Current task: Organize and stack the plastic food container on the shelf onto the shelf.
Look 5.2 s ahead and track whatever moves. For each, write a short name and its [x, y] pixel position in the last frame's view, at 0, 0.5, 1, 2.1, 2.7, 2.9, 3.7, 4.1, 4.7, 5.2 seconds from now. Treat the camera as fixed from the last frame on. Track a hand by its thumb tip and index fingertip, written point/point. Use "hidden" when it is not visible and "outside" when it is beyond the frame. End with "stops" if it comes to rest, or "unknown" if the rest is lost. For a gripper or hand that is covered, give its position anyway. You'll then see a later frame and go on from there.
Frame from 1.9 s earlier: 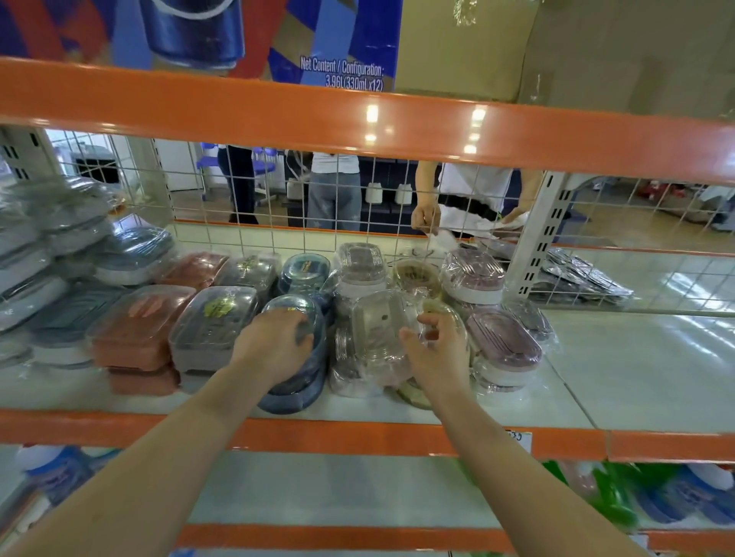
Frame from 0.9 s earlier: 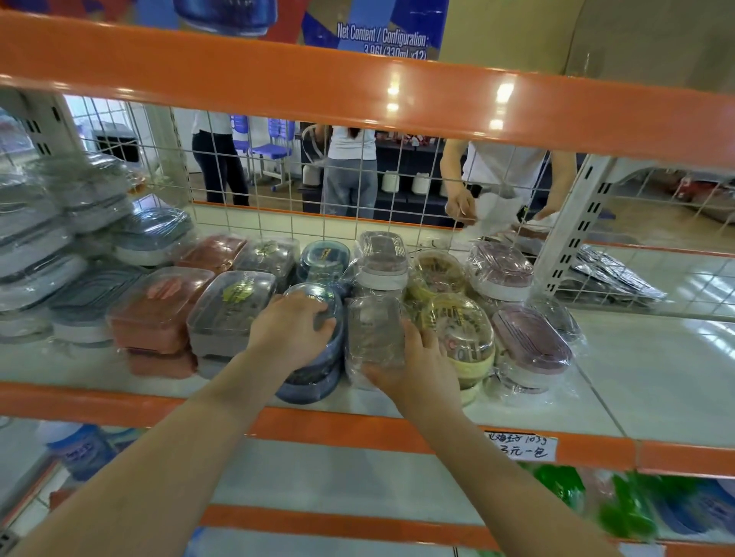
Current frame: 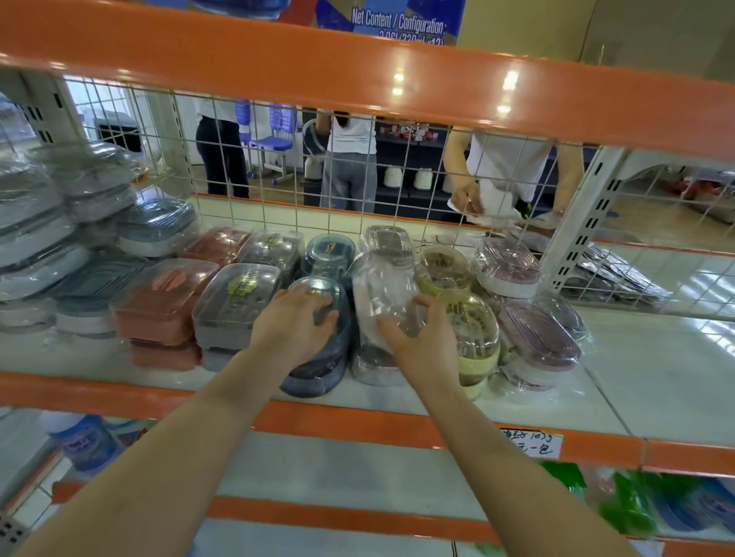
clear grey plastic-wrapped container: [385, 299] [433, 277] [382, 326] [386, 317] stops
left hand: [334, 308]/[330, 293] [334, 309]/[330, 295] [335, 309]/[331, 289] [433, 315]/[427, 298] [733, 385]/[718, 378] outside outside outside outside outside
right hand: [378, 313]/[411, 293] [422, 289]/[454, 275] [367, 350]/[394, 312] [497, 337]/[504, 310] outside outside outside outside outside outside

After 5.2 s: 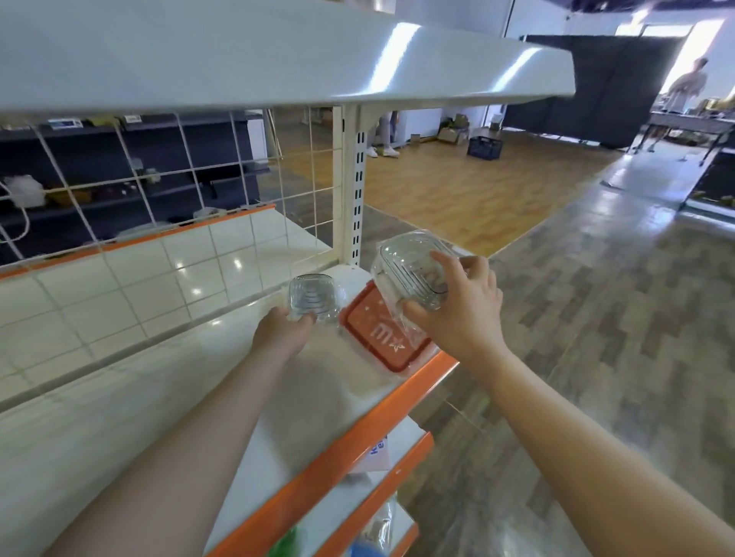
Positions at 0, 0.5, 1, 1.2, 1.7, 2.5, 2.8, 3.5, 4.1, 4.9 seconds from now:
wrapped container with grey-green ribbed lid: [416, 273] [405, 274] [366, 283] [340, 292] [345, 306] [247, 345] [167, 431] outside hidden hidden
wrapped container with grey-green ribbed lid: [314, 297] [312, 298] [290, 323] [264, 344] [264, 342] [123, 416] outside hidden hidden hidden
left hand: [311, 310]/[286, 311] [316, 298]/[279, 316] [282, 322]/[265, 342] [240, 350]/[222, 350] [282, 360]/[225, 342] [161, 452]/[64, 394] outside unknown
right hand: [401, 299]/[432, 246] [392, 298]/[412, 249] [357, 307]/[375, 255] [331, 320]/[347, 266] [336, 336]/[351, 282] [240, 391]/[267, 311] [150, 506]/[201, 391] outside unknown

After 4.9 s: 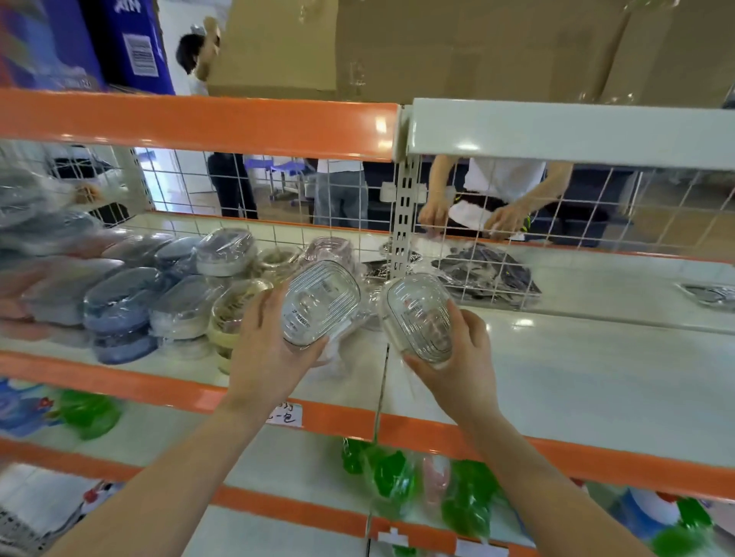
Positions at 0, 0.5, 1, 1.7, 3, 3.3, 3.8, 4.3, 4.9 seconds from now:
wrapped container with grey-green ribbed lid: [418, 318] [391, 323] [291, 329] outside outside outside [3, 186] [7, 166] [30, 185]
wrapped container with grey-green ribbed lid: [319, 302] [281, 320] [162, 354] outside outside outside outside outside outside
left hand: [324, 340]/[282, 280] [292, 355]/[236, 295] [191, 383]/[112, 335] outside outside outside outside outside outside
right hand: [403, 352]/[449, 294] [376, 359]/[419, 295] [280, 368]/[319, 294] outside outside outside outside/[23, 183] outside/[29, 159] [9, 186]/[50, 181]

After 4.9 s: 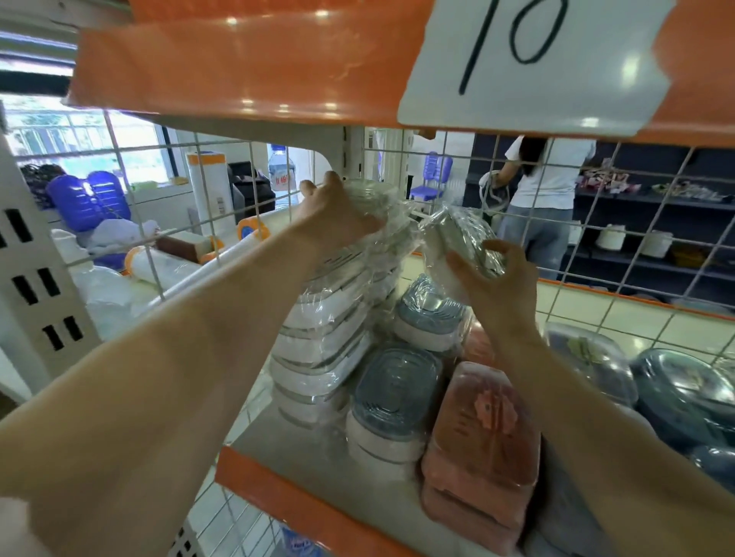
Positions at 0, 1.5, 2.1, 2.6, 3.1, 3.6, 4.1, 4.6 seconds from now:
wrapped container with grey-green ribbed lid: [462, 247] [455, 267] [358, 251] [315, 243] [296, 238] [279, 182] [291, 217] [310, 232]
left hand: [384, 216]/[339, 180] [365, 217]/[337, 179] [275, 205]/[281, 199] [314, 270]/[291, 225] [337, 278]/[266, 181] [297, 207]/[252, 165] [295, 228]/[249, 179] [318, 252]/[300, 211]
right hand: [447, 249]/[478, 240] [439, 275]/[474, 263] [324, 261]/[377, 245] [363, 223]/[349, 239] [383, 217]/[351, 223] [363, 263]/[360, 251] [289, 308]/[348, 246] [297, 317]/[343, 271]

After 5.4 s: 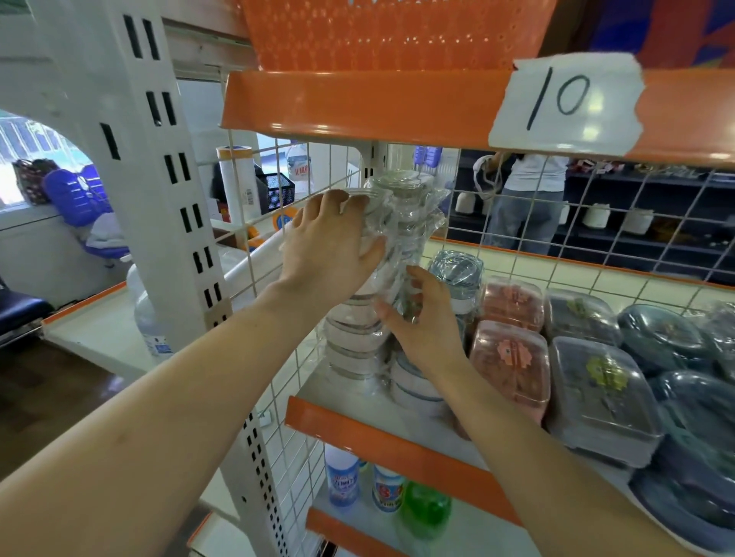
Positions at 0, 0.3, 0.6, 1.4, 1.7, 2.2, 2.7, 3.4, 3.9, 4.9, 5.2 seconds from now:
left hand: [381, 231]/[362, 192] [413, 249]/[409, 217] [526, 273]/[515, 245] outside unknown
right hand: [375, 297]/[405, 262] [430, 312]/[453, 276] [551, 348]/[561, 314] unknown

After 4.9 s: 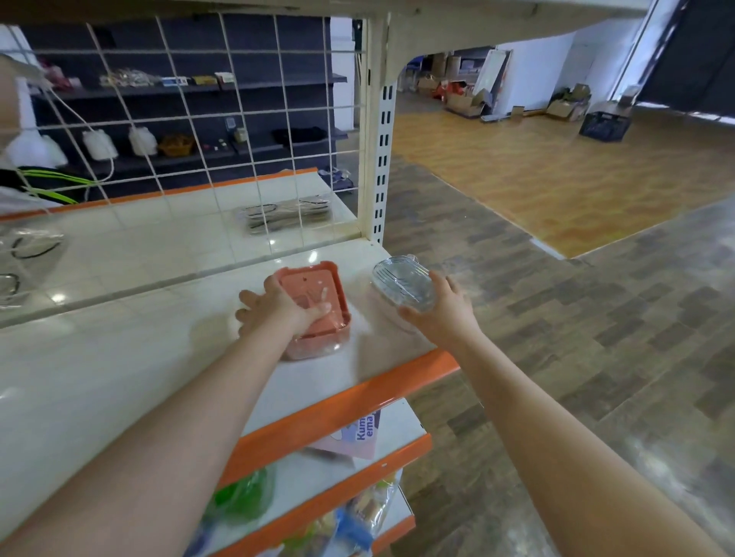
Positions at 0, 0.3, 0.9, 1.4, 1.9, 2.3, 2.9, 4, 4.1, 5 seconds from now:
red-lidded rectangular container: [312, 306] [311, 298] [264, 288] [63, 347] outside hidden hidden hidden hidden hidden
wrapped container with blue-grey ribbed lid: [404, 286] [404, 287] [368, 289] [220, 346] outside hidden hidden hidden hidden hidden
left hand: [329, 300]/[278, 272] [358, 308]/[286, 285] [276, 290]/[273, 305] [80, 361]/[70, 376] outside unknown
right hand: [399, 304]/[428, 268] [396, 307]/[435, 283] [369, 326]/[404, 269] [243, 396]/[279, 314] outside unknown

